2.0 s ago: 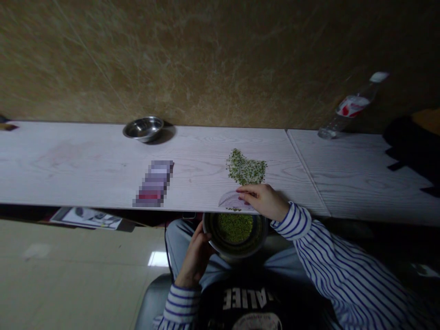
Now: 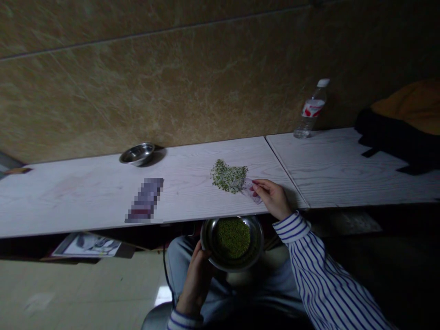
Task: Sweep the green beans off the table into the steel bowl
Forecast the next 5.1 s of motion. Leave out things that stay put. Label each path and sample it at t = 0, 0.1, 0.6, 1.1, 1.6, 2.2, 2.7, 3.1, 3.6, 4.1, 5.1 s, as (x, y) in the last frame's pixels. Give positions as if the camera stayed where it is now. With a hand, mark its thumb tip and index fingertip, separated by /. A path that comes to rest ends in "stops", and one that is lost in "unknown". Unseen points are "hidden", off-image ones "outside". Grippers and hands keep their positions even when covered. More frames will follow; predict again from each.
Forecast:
steel bowl with green beans: (232, 242) (232, 242) (227, 240) (226, 238) (228, 235) (234, 232) stops
left hand: (212, 248)/(212, 233) (211, 248)/(212, 233) (206, 244)/(208, 228) (205, 241)/(207, 225) (207, 237)/(208, 222) (213, 232)/(213, 219) (213, 233)/(212, 218) (213, 235)/(212, 220) (215, 234)/(214, 219) (214, 235)/(213, 219) (212, 234)/(210, 220)
right hand: (253, 186)/(251, 184) (253, 186)/(251, 184) (252, 185)/(252, 182) (252, 185)/(253, 182) (252, 184)/(254, 182) (255, 181)/(260, 183) (257, 181)/(262, 184) (256, 183)/(262, 183) (256, 183)/(258, 181) stops

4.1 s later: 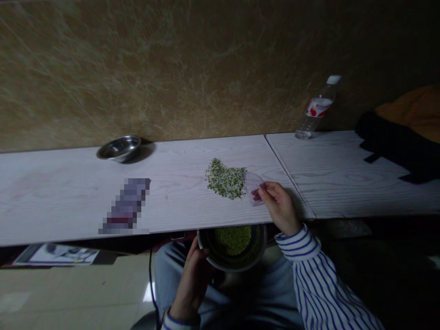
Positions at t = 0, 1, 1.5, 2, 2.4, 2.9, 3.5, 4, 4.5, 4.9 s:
steel bowl with green beans: (232, 246) (229, 245) (230, 244) (231, 244) (235, 244) (237, 245) (237, 244) (239, 243) (241, 244) (242, 243)
clear plastic protractor: (254, 188) (254, 191) (248, 191) (236, 185) (234, 177) (259, 170) (258, 181) (258, 169) (256, 179) (262, 176)
left hand: (208, 247)/(206, 227) (205, 246)/(203, 227) (205, 244)/(205, 227) (205, 242)/(204, 227) (209, 240)/(207, 226) (211, 241)/(210, 226) (211, 240)/(212, 227) (212, 241)/(212, 226) (215, 241)/(216, 227) (217, 242)/(217, 225)
right hand: (259, 189)/(261, 188) (257, 190)/(258, 188) (253, 189)/(248, 187) (241, 180)/(233, 180) (240, 171)/(232, 171) (265, 167)/(259, 164) (264, 178)/(259, 175) (261, 165)/(256, 162) (257, 176)/(251, 174) (263, 174)/(257, 171)

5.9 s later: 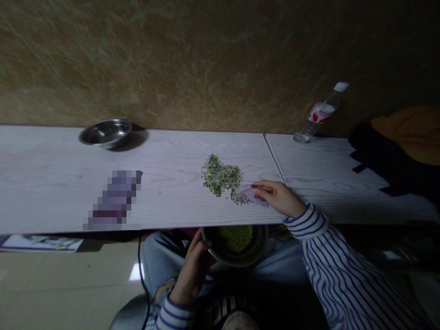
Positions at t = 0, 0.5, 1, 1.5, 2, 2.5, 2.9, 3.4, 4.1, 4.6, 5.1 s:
clear plastic protractor: (252, 195) (259, 196) (264, 202) (264, 208) (261, 212) (263, 209) (260, 209) (258, 209) (261, 203) (259, 204) (254, 207)
right hand: (256, 191)/(249, 188) (262, 192)/(256, 188) (268, 198)/(262, 193) (269, 204)/(263, 200) (269, 209)/(262, 206) (271, 207)/(264, 203) (266, 207)/(259, 203) (263, 205)/(255, 201) (266, 199)/(260, 194) (264, 201)/(257, 196) (261, 204)/(254, 199)

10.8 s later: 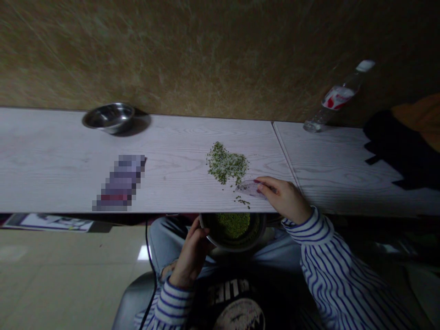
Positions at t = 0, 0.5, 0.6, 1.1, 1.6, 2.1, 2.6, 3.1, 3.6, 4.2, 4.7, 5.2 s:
steel bowl with green beans: (233, 230) (230, 229) (230, 229) (225, 230) (225, 229) (237, 231) (235, 231) (218, 232) (223, 236) (225, 246) (229, 245) (230, 236)
clear plastic protractor: (250, 189) (242, 183) (241, 184) (227, 183) (231, 192) (246, 193) (234, 200) (221, 189) (226, 206) (251, 200) (265, 191) (269, 184)
left hand: (209, 229)/(209, 214) (207, 228)/(207, 213) (206, 228)/(206, 213) (200, 229)/(201, 213) (201, 229)/(201, 212) (214, 230)/(214, 213) (211, 231)/(211, 214) (193, 232)/(195, 215) (199, 241)/(200, 220) (200, 257)/(200, 231) (206, 252)/(202, 229) (210, 241)/(204, 220)
right hand: (259, 185)/(252, 181) (253, 180)/(245, 175) (251, 182)/(243, 177) (235, 179)/(227, 174) (237, 185)/(227, 184) (254, 192)/(248, 186) (242, 198)/(235, 193) (226, 184)/(219, 181) (230, 200)/(222, 198) (261, 199)/(252, 191) (271, 193)/(265, 182) (273, 184)/(269, 173)

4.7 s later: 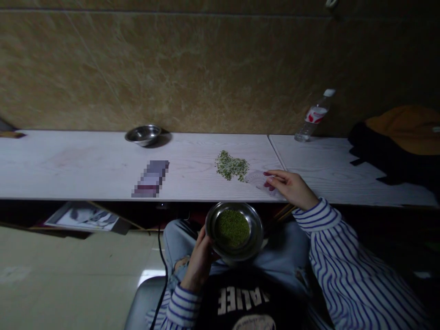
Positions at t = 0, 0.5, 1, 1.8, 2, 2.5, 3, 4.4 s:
steel bowl with green beans: (234, 231) (235, 224) (235, 222) stops
clear plastic protractor: (261, 181) (265, 178) (260, 176) (247, 176) (241, 171) (235, 164) (239, 165) (235, 160)
left hand: (215, 234)/(212, 220) (218, 225)/(213, 212) (215, 220)/(213, 207) stops
right hand: (264, 179)/(261, 175) (267, 176)/(265, 170) (263, 174)/(258, 169) (250, 172)/(244, 171) (245, 168)/(239, 166) (239, 161)/(233, 160) (241, 164)/(236, 160) (242, 161)/(238, 159)

